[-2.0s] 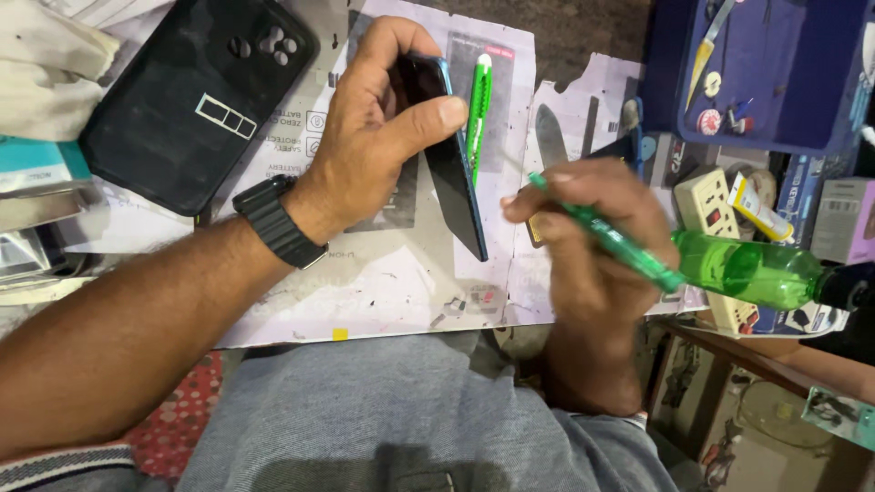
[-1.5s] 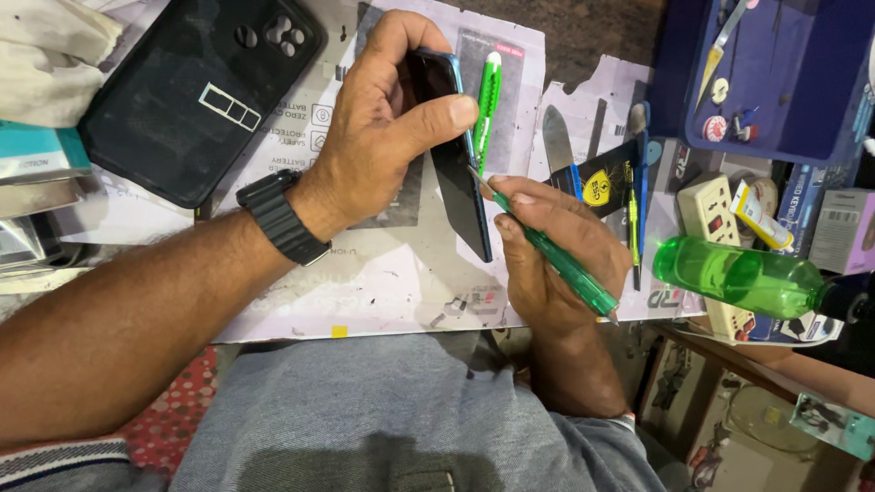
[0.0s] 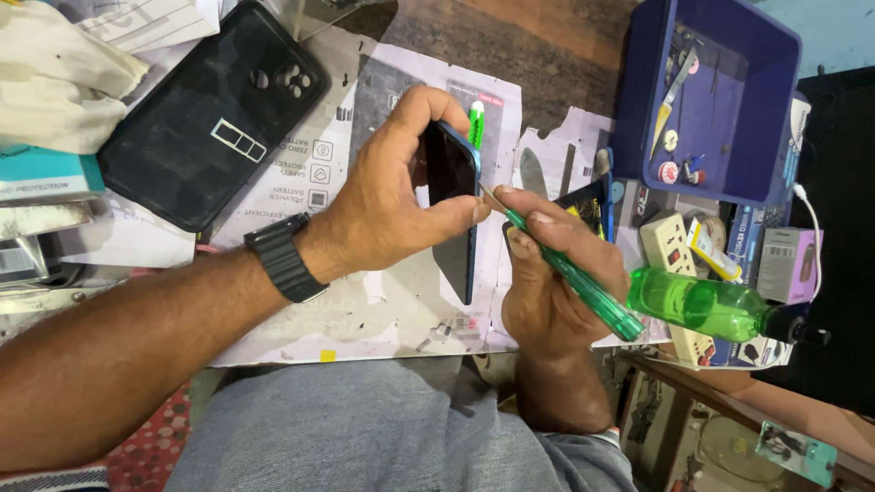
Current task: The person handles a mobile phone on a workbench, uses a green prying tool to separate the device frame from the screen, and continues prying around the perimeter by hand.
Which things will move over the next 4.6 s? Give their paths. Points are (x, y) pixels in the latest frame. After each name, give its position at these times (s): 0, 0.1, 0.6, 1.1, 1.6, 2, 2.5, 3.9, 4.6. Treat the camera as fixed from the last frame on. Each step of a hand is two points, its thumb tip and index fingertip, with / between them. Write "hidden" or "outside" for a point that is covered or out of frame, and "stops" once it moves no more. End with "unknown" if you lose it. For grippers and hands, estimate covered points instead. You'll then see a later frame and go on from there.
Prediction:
green-handled screwdriver: (561, 264) (560, 263) (544, 272) (522, 277) (523, 278) (511, 282) (510, 278) (514, 311) (511, 329)
left hand: (481, 209)/(460, 131) (483, 209)/(459, 132) (487, 207)/(459, 135) (478, 207)/(454, 138) (470, 210)/(450, 157) (447, 183)/(446, 162) (457, 197)/(448, 152) (461, 205)/(442, 154) (452, 192)/(451, 152)
right hand: (521, 234)/(548, 225) (518, 233)/(546, 224) (505, 234)/(535, 224) (493, 233)/(518, 228) (486, 237)/(514, 231) (480, 239)/(506, 233) (480, 236)/(506, 231) (487, 274)/(509, 271) (483, 297)/(505, 293)

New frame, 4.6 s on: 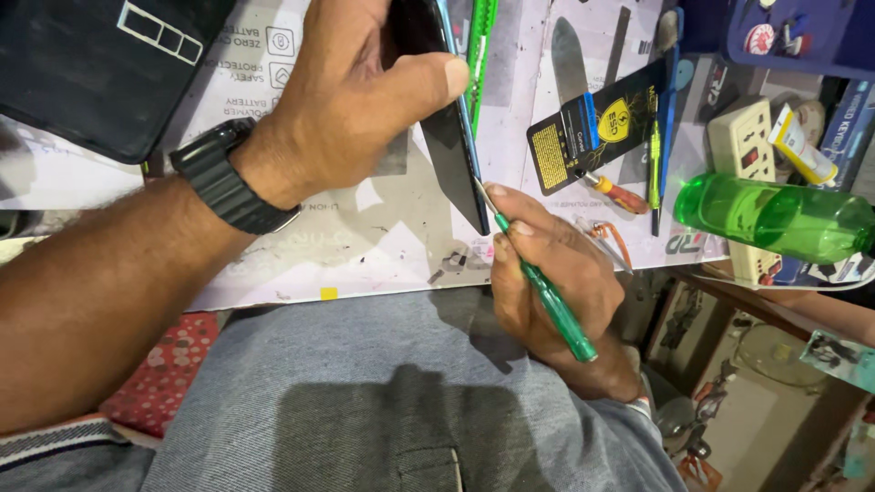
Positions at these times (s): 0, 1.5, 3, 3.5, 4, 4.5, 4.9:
blue-framed smartphone: (442, 109) (458, 102) (459, 105) (461, 104) (458, 101) stops
green-handled screwdriver: (535, 275) (539, 286) (549, 284) (550, 279) (530, 296) (522, 296) (557, 281)
left hand: (456, 80)/(455, 11) (461, 86)/(454, 38) (476, 147)/(470, 22) (477, 129)/(460, 42) (473, 123)/(460, 52) (469, 120)/(446, 44) (471, 123)/(452, 44)
right hand: (500, 230)/(529, 228) (505, 237)/(532, 239) (513, 244)/(543, 235) (512, 243)/(546, 232) (499, 247)/(528, 241) (496, 246)/(519, 245) (518, 246)/(549, 237)

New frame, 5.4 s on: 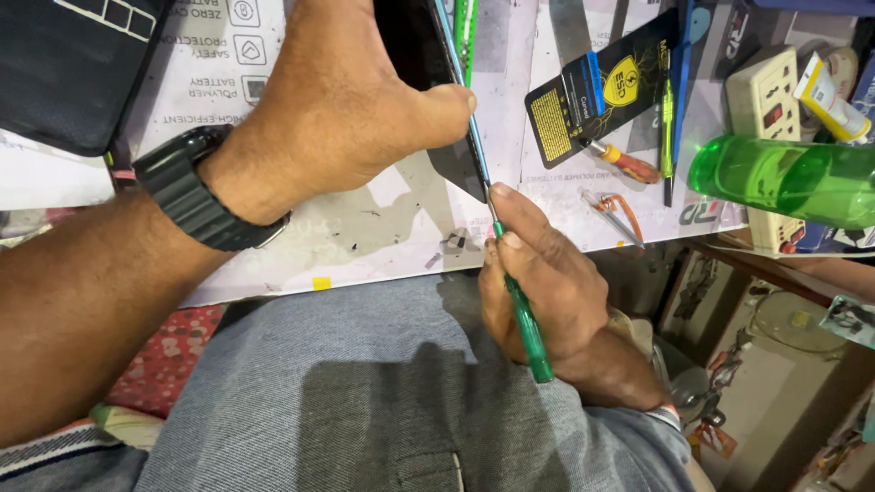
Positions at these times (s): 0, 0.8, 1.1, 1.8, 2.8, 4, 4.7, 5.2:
blue-framed smartphone: (435, 77) (428, 72) (430, 72) (419, 69) (456, 128) (449, 136) (454, 142) (456, 146)
green-handled screwdriver: (515, 290) (498, 289) (517, 288) (570, 308) (568, 263) (485, 276) (487, 259) (566, 255)
left hand: (453, 95)/(419, 27) (448, 90)/(410, 40) (448, 91)/(416, 32) (445, 106)/outside (470, 185)/outside (500, 161)/outside (498, 147)/outside (498, 189)/outside
right hand: (489, 241)/(513, 237) (482, 240)/(500, 236) (491, 236)/(510, 232) (526, 256)/(561, 242) (519, 198)/(559, 197) (459, 193)/(496, 205) (463, 178)/(501, 182) (514, 190)/(551, 187)

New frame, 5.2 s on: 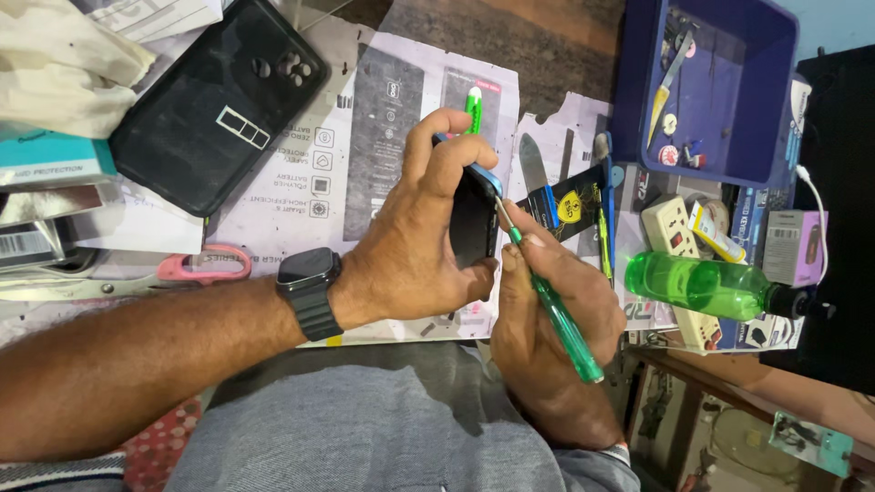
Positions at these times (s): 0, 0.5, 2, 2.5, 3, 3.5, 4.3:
blue-framed smartphone: (473, 230) (471, 228) (467, 232) (466, 234) (473, 233) (464, 237) (454, 238)
green-handled screwdriver: (545, 290) (559, 282) (555, 279) (547, 281) (546, 271) (536, 274) (530, 279)
left hand: (495, 260)/(488, 151) (495, 234)/(484, 167) (485, 223)/(471, 152) (485, 223)/(468, 151) (474, 216)/(471, 161) (477, 194)/(467, 167) (461, 187)/(450, 171)
right hand: (511, 253)/(534, 248) (522, 247)/(546, 239) (516, 245)/(539, 239) (508, 239)/(530, 231) (511, 236)/(531, 232) (499, 240)/(518, 235) (490, 245)/(507, 240)

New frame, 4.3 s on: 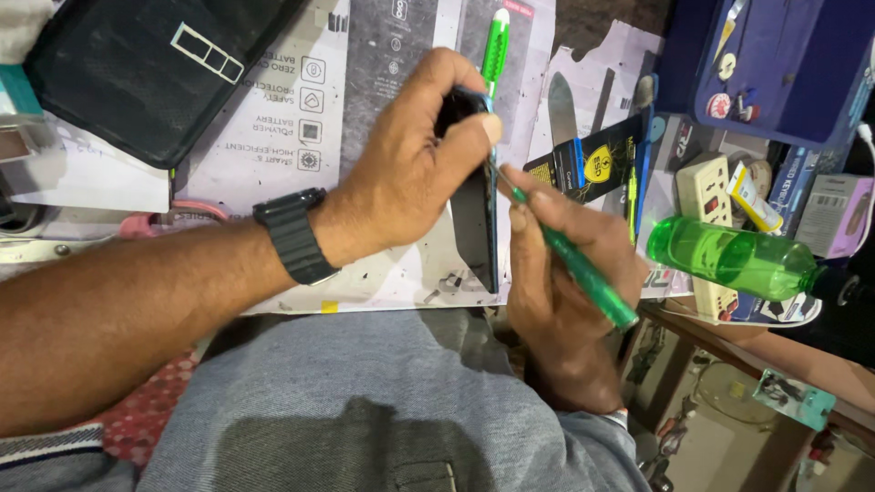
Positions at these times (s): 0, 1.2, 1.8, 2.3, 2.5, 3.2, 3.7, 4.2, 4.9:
blue-framed smartphone: (474, 189) (469, 166) (472, 169) (472, 159) (469, 157) (466, 158) (475, 160) (484, 168) (473, 162)
green-handled screwdriver: (565, 247) (515, 284) (567, 261) (536, 293) (526, 294) (545, 284) (608, 286) (605, 126) (617, 107)
left hand: (489, 126)/(475, 103) (476, 108)/(457, 92) (478, 110)/(462, 90) (472, 99)/(457, 92) (469, 97)/(457, 94) (467, 95)/(459, 81) (475, 91)/(464, 88) (485, 97)/(470, 92) (493, 81)/(480, 62)
right hand: (518, 202)/(542, 198) (492, 248)/(514, 243) (530, 234)/(547, 230) (505, 258)/(529, 252) (497, 261)/(520, 255) (512, 253)/(536, 249) (558, 255)/(580, 241) (573, 141)/(609, 126) (491, 168)/(509, 181)

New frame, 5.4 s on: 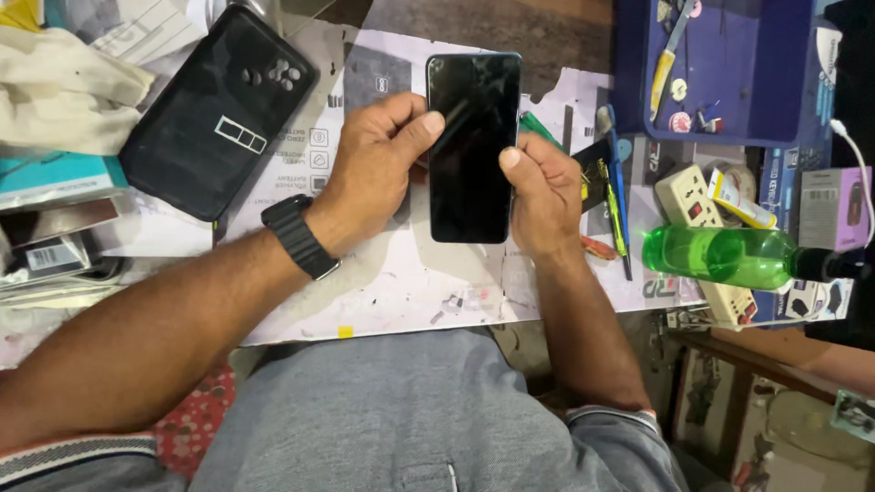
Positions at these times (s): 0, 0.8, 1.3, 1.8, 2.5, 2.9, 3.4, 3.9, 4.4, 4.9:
blue-framed smartphone: (472, 148) (477, 154) (477, 157) (459, 156) (456, 167) (454, 173) (452, 164) (431, 146) (430, 164) (428, 156)
green-handled screwdriver: (541, 133) (541, 133) (541, 133) (541, 133) (541, 133) (541, 133) (541, 133) (543, 138) (586, 180) (545, 217)
left hand: (438, 122)/(436, 144) (435, 129)/(459, 120) (431, 131)/(461, 123) (451, 162)/(458, 117) (453, 165)/(464, 121) (453, 165)/(469, 133) (457, 173)/(466, 133) (444, 152)/(445, 113) (438, 150)/(445, 130) (432, 137)/(443, 126)
right hand: (507, 156)/(491, 156) (529, 140)/(515, 132) (524, 143)/(514, 131) (502, 158)/(500, 138) (490, 165)/(486, 144) (479, 172)/(479, 150) (480, 165)/(477, 144) (570, 154)/(570, 124) (555, 167)/(560, 157) (505, 204)/(533, 185)

